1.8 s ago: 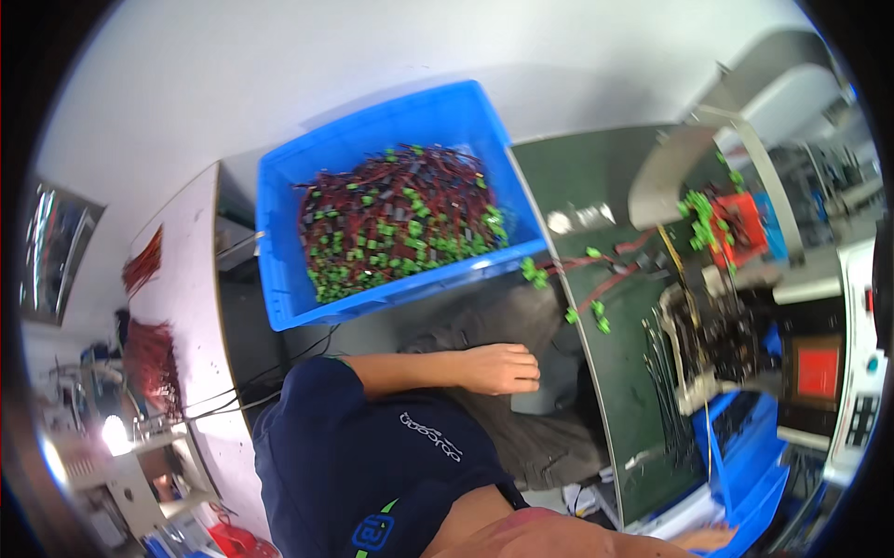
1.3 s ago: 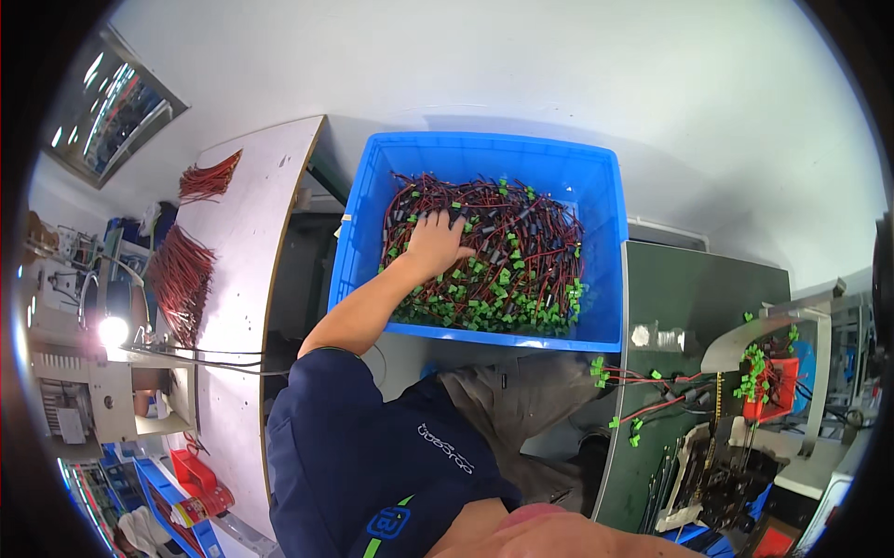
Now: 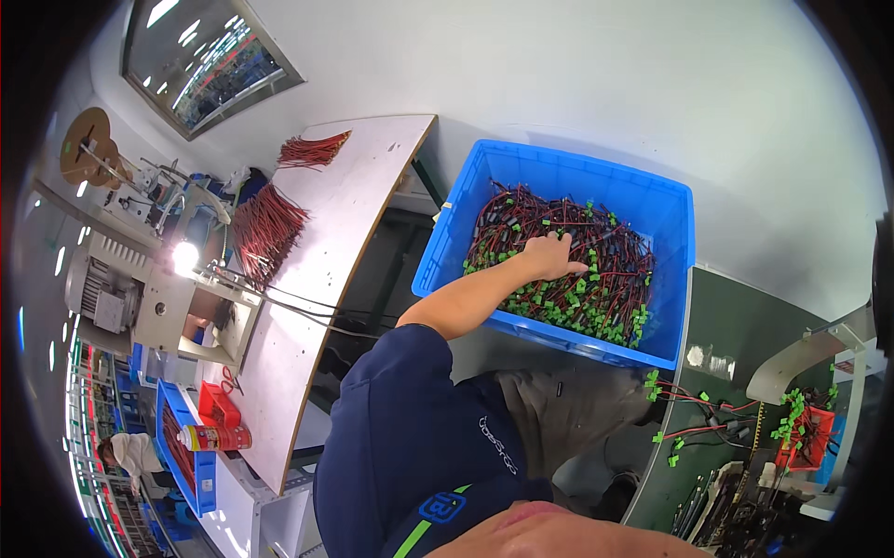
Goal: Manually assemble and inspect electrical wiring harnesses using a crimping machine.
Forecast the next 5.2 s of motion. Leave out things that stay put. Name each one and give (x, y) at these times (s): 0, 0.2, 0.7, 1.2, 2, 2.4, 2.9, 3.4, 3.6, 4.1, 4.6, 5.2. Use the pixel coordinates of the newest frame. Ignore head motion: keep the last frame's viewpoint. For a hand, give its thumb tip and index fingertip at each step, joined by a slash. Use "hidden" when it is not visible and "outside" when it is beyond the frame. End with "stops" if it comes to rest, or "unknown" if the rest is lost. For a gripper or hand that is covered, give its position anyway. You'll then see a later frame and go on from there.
left hand: (583, 269)/(562, 235) (584, 277)/(565, 233) (579, 273)/(564, 232) (590, 274)/(571, 227) (583, 283)/(580, 230) (583, 284)/(582, 236) (568, 285)/(576, 263) (549, 287)/(557, 271) (531, 283)/(542, 271) (533, 284)/(544, 272) (529, 282)/(539, 272) (541, 281)/(551, 267)

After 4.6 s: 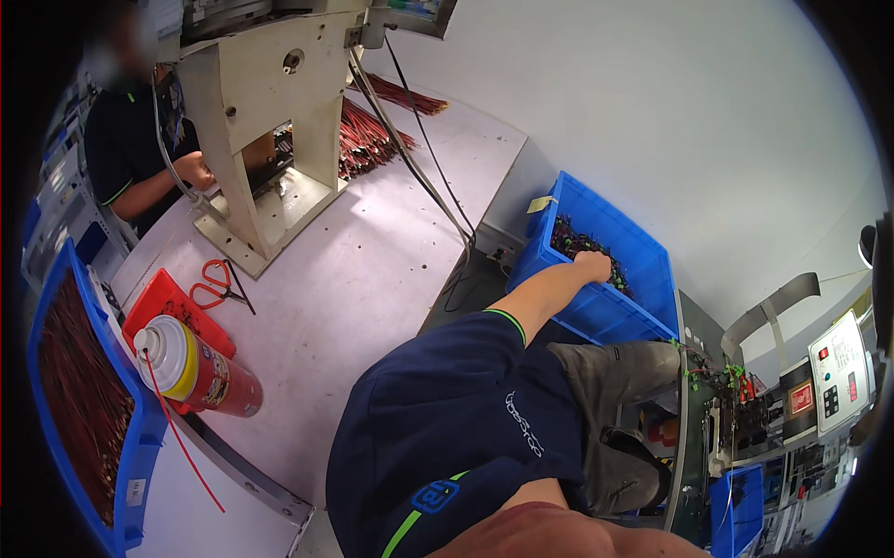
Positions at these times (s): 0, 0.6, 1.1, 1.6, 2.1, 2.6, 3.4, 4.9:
left hand: (600, 273)/(598, 271) (606, 275)/(605, 269) (597, 277)/(595, 273) (594, 291)/(592, 263) (593, 296)/(590, 264) (589, 289)/(578, 264) (592, 288)/(584, 255) (559, 290)/(545, 274)
right hand: outside (730, 531)/(730, 543) (733, 525)/(733, 535) unknown

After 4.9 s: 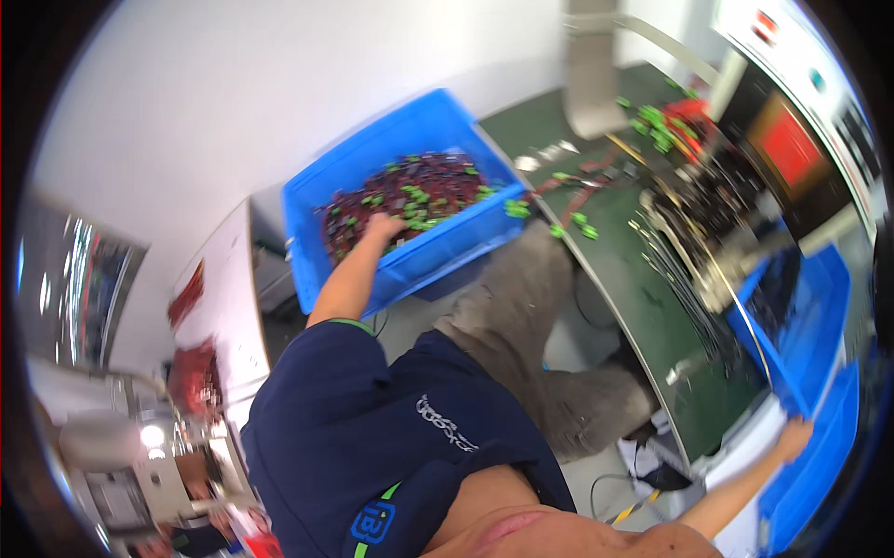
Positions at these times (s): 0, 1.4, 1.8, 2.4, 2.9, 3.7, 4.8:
thin brass carrier strip: (747, 324) (747, 324) (747, 324) (747, 324) (747, 324) (747, 324) (715, 335)
left hand: (405, 226)/(386, 225) (568, 171)/(586, 169) (594, 174)/(601, 162) (590, 169)/(606, 165) (591, 171)/(609, 174) (571, 157)/(584, 154) (561, 191)/(572, 183)
right hand: (799, 411)/(801, 416) (485, 470)/(494, 474) (515, 452)/(529, 457) (555, 446)/(532, 426) (507, 406)/(521, 415) (490, 409)/(516, 428) (755, 408)/(765, 402)

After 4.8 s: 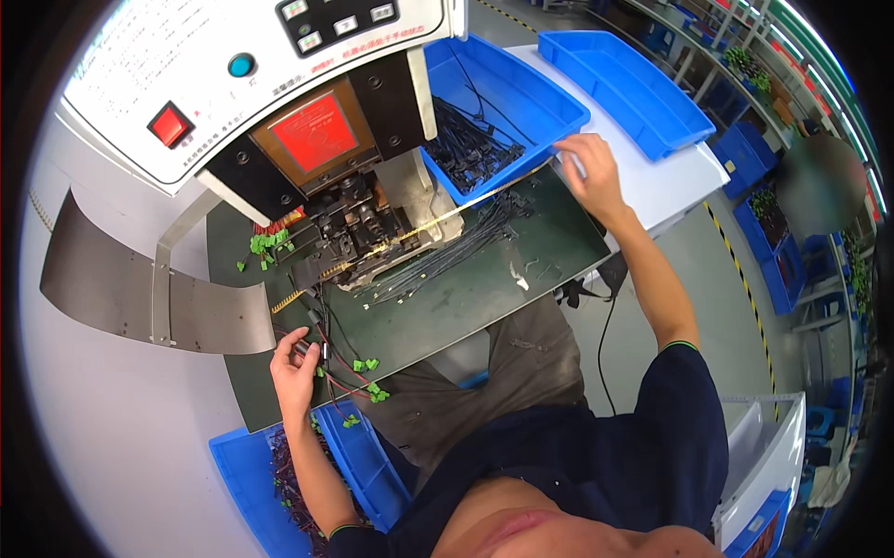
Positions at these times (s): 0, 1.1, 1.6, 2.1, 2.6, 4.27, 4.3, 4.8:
black fabric pouch: (610, 273) (610, 273) (610, 273) (610, 273) (610, 273) (588, 302) (587, 300) (579, 296)
left hand: (313, 349)/(305, 334) (294, 363)/(289, 352) (291, 366)/(286, 356) (288, 364)/(284, 354) (290, 364)/(286, 354) (581, 321)/(567, 313) (579, 318)/(566, 312) (573, 307)/(564, 307)
right hand: (562, 159)/(558, 150) (699, 217)/(682, 212) (591, 228)/(589, 210) (595, 223)/(596, 202) (569, 226)/(568, 207) (591, 292)/(590, 308) (591, 293)/(589, 309) (578, 286)/(572, 286)

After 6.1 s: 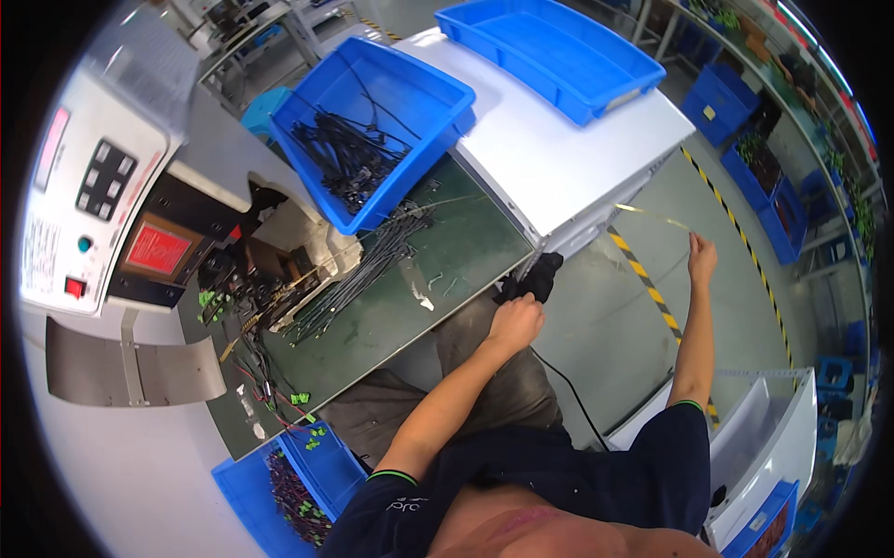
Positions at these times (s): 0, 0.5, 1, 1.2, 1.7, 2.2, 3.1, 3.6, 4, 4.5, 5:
thin brass carrier strip: (654, 216) hidden hidden hidden hidden hidden hidden hidden (589, 296) stops
red and black wire harness with green connectors: hidden hidden hidden hidden (260, 374) (260, 374) (334, 396) (319, 410) (344, 357) (370, 355) (359, 355)
black lead wire with connector: hidden hidden hidden hidden hidden hidden (357, 291) (333, 293) (365, 336) (365, 324) (370, 305)
left hand: (540, 317)/(532, 316) (497, 359)/(493, 356) (307, 447)/(302, 447) (290, 442)/(279, 440) (259, 369)/(248, 363) (246, 392)/(246, 386) (317, 380)/(320, 381) (298, 400)/(292, 394) (303, 344)/(310, 330) (346, 348)/(351, 340) (322, 346)/(317, 336)
right hand: (692, 234)/(693, 234) (592, 302)/(590, 288) (416, 314)/(392, 323) (313, 436)/(282, 443) (252, 455)/(243, 473) (434, 240)/(414, 233) (388, 274)/(372, 267) (371, 296)/(372, 288) (406, 353)/(404, 348) (370, 344)/(364, 341) (372, 313)/(368, 307)

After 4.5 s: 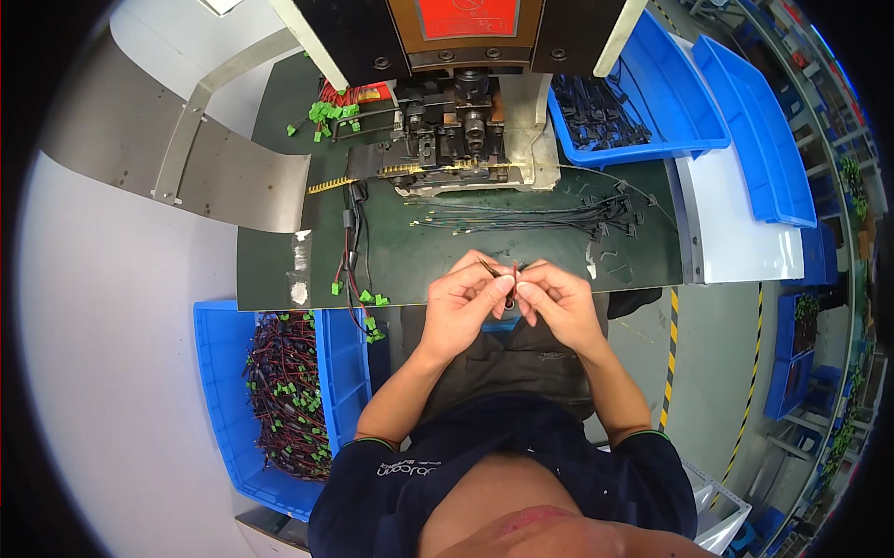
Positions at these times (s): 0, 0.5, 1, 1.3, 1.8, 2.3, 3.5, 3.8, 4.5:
red and black wire harness with green connectors: (508, 297) (504, 293) (505, 290) (504, 292) (502, 294) (507, 384) (543, 430) (546, 427) (536, 415)
black lead wire with connector: (528, 268) (550, 255) (508, 280) (506, 281) (505, 285) hidden hidden hidden hidden
left hand: (505, 282)/(512, 276) (477, 263)/(476, 249) (480, 268)/(482, 254) (479, 267)/(482, 256) (492, 289)/(490, 281) (499, 385)/(499, 381) (539, 435)/(542, 431) (544, 430)/(548, 426) (528, 417)/(533, 410)
right hand: (522, 289)/(515, 282) (547, 264)/(545, 255) (515, 284)/(512, 273) (512, 286)/(511, 274) (510, 291)/(512, 286) (507, 390)/(504, 382) (541, 447)/(533, 437) (546, 439)/(537, 432) (540, 428)/(527, 424)

